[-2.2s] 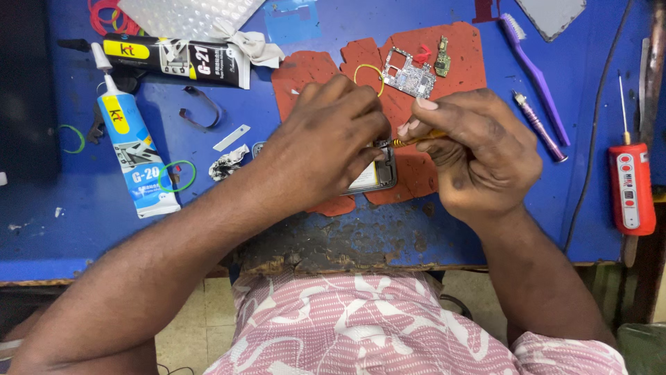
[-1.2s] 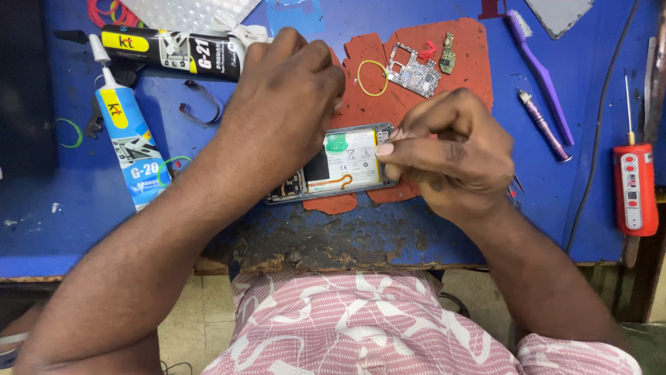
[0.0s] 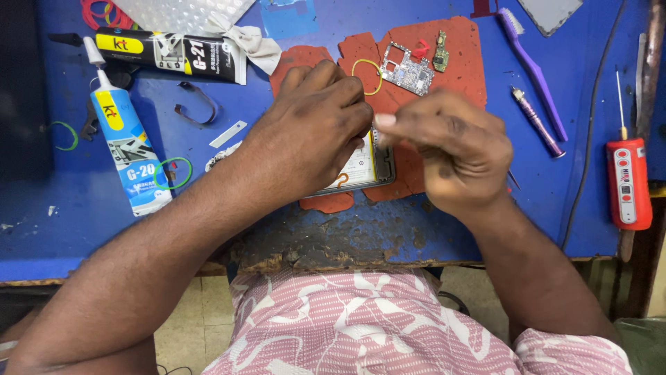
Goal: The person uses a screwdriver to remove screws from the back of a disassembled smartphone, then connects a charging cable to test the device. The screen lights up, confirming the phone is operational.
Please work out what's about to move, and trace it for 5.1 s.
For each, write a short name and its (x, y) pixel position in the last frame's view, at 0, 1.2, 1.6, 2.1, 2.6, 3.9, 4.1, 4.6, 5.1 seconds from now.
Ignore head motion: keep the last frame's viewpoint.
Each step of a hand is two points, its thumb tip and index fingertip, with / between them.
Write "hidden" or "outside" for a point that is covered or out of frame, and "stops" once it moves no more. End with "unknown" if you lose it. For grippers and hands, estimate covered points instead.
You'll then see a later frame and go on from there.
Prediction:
gold precision screwdriver: hidden (426, 123) (412, 133) (407, 133) (401, 133) (407, 134) (403, 136) (401, 139) (446, 120)
left hand: (355, 140)/(360, 124) (371, 144)/(374, 129) (377, 137)/(372, 121) (375, 143)/(374, 129) (375, 138)/(368, 121) (344, 109)/(338, 89) (370, 137)/(369, 114) (382, 163)/(389, 125) (379, 135)/(380, 122)
right hand: (420, 135)/(387, 115) (419, 117)/(414, 90) (413, 119)/(407, 101) (417, 142)/(394, 134) (398, 127)/(395, 101) (427, 134)/(395, 107) (424, 132)/(398, 106) (417, 128)/(398, 111) (460, 106)/(458, 84)

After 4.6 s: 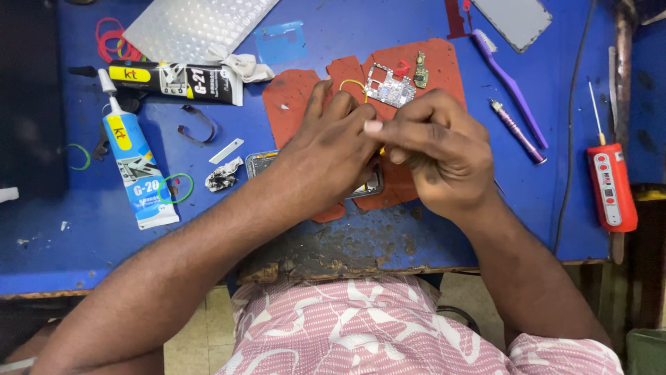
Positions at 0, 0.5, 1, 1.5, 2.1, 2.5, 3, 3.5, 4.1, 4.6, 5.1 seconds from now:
gold precision screwdriver: (383, 150) (423, 130) (385, 166) (385, 160) (385, 162) hidden hidden hidden (376, 156) (372, 158) (393, 154)
left hand: (371, 174)/(375, 138) (366, 148)/(367, 135) (318, 102)/(304, 86) (306, 102)/(313, 86) (315, 107)/(325, 99) (320, 115)/(330, 108) (343, 148)/(346, 137) (341, 149)/(347, 136) (341, 155)/(347, 142) (342, 165)/(351, 147) (343, 161)/(354, 144)
right hand: (399, 139)/(375, 124) (436, 117)/(428, 97) (393, 146)/(386, 137) (392, 141)/(388, 131) (392, 144)/(387, 136) (390, 155)/(374, 152) (373, 185)/(361, 174) (397, 164)/(363, 161) (389, 155)/(373, 137) (400, 152)/(368, 141) (401, 154)/(368, 140)

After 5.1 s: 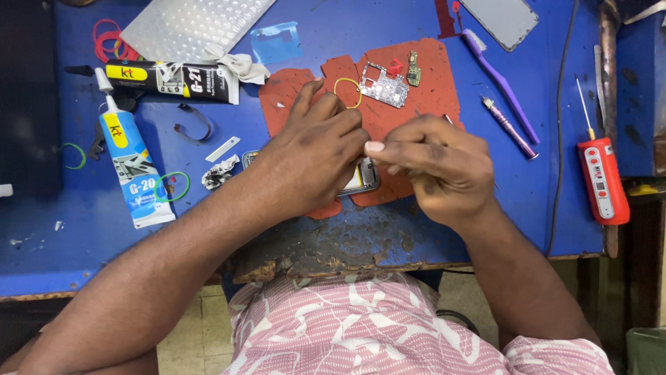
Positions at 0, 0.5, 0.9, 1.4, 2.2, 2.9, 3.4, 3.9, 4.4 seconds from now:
gold precision screwdriver: (398, 155) (421, 151) (422, 169) (407, 175) hidden hidden (385, 177) (408, 171) (399, 172)
left hand: (346, 163)/(357, 146) (366, 164)/(368, 155) (374, 158)/(370, 147) (312, 98)/(316, 86) (306, 102)/(319, 89) (341, 116)/(351, 109) (359, 175)/(363, 163) (367, 189)/(369, 174) (317, 111)/(320, 100)
right hand: (404, 156)/(374, 141) (425, 139)/(421, 124) (419, 157)/(424, 144) (404, 168)/(402, 154) (410, 189)/(382, 188) (408, 172)/(390, 167) (393, 171)/(381, 153) (412, 162)/(411, 145) (400, 164)/(395, 147)

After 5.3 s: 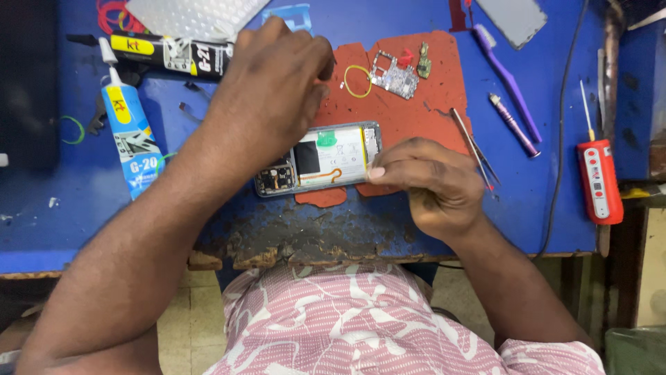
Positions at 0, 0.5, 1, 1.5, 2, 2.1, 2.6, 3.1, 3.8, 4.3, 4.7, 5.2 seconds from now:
gold precision screwdriver: hidden hidden hidden hidden (413, 167) (431, 163) (453, 150) (456, 148) (455, 150) (451, 148) (454, 149) (464, 148)
left hand: (323, 90)/(321, 78) (347, 134)/(348, 123) (352, 168)/(357, 147) (351, 165)/(356, 147) (367, 185)/(373, 169) (358, 173)/(370, 158) (316, 101)/(317, 94) (321, 115)/(320, 95) (314, 103)/(318, 90) (340, 99)/(309, 109) (330, 71)/(309, 76) (307, 190)/(306, 127)
right hand: (389, 171)/(378, 171) (387, 183)/(379, 170) (408, 174)/(384, 160) (406, 163)/(387, 149) (415, 160)/(425, 142) (431, 157)/(449, 137) (456, 152)/(484, 129) (456, 150)/(484, 128) (449, 148)/(477, 131) (450, 153)/(481, 128) (455, 153)/(486, 128) (462, 150)/(498, 129)

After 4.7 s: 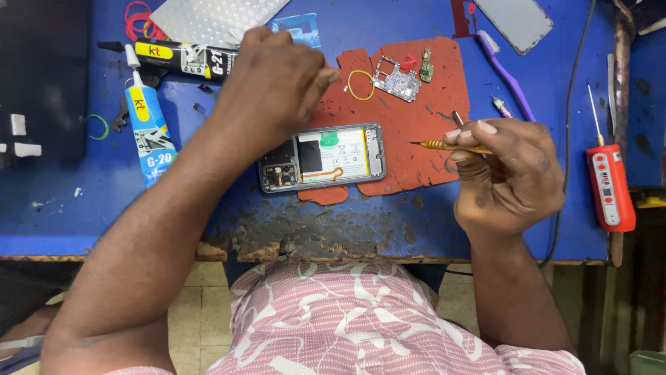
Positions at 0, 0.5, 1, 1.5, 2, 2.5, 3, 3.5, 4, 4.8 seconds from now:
gold precision screwdriver: (453, 147) (462, 146) (444, 150) (385, 178) (365, 178) hidden hidden hidden (350, 171) (363, 166)
disassembled smartphone: (323, 158) (328, 154) (377, 157) (372, 155) stops
left hand: (337, 75)/(318, 79) (313, 186)/(313, 126) (366, 188)/(392, 119) (312, 87)/(314, 82) (311, 93)/(318, 72) (322, 88)/(328, 69) (332, 100)/(341, 81) (331, 118)/(335, 105) (333, 130)/(331, 118) (336, 151)/(343, 134)
right hand: (454, 151)/(483, 127) (461, 149)/(494, 128) (439, 150)/(474, 118) (379, 172)/(384, 151) (377, 174)/(373, 160) (369, 197)/(322, 204) (374, 184)/(334, 177) (383, 177)/(347, 165) (382, 174)/(345, 154) (395, 158)/(371, 140)

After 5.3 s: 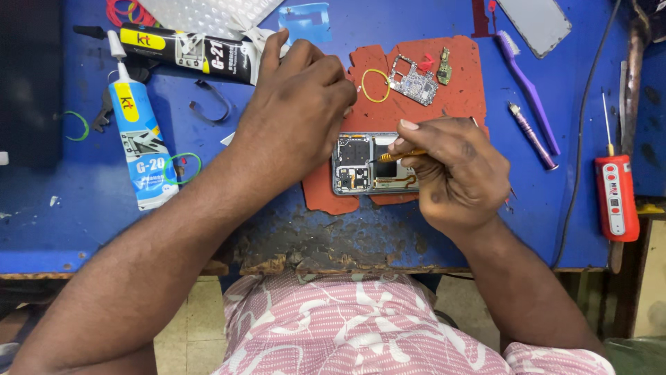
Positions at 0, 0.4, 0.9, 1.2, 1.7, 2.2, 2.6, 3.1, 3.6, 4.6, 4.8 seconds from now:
gold precision screwdriver: (402, 155) (400, 155) (384, 153) (375, 152) (375, 154) (377, 154) (378, 154) (379, 154) (402, 125) (378, 128) (374, 128)
left hand: (342, 109)/(348, 99) (343, 112)/(340, 105) (335, 108)/(345, 98) (332, 104)/(346, 96) (337, 117)/(354, 104) (342, 128)/(359, 113) (342, 133)/(358, 119) (348, 138)/(354, 127) (330, 108)/(335, 99) (332, 112)/(340, 102) (331, 113)/(343, 100)
right hand: (419, 148)/(408, 125) (418, 152)/(405, 125) (377, 180)/(376, 169) (389, 156)/(365, 143) (398, 149)/(373, 138) (399, 161)/(363, 145) (403, 165)/(363, 148) (410, 154)/(380, 121) (415, 125)/(405, 90) (377, 147)/(355, 137) (390, 125)/(364, 101)

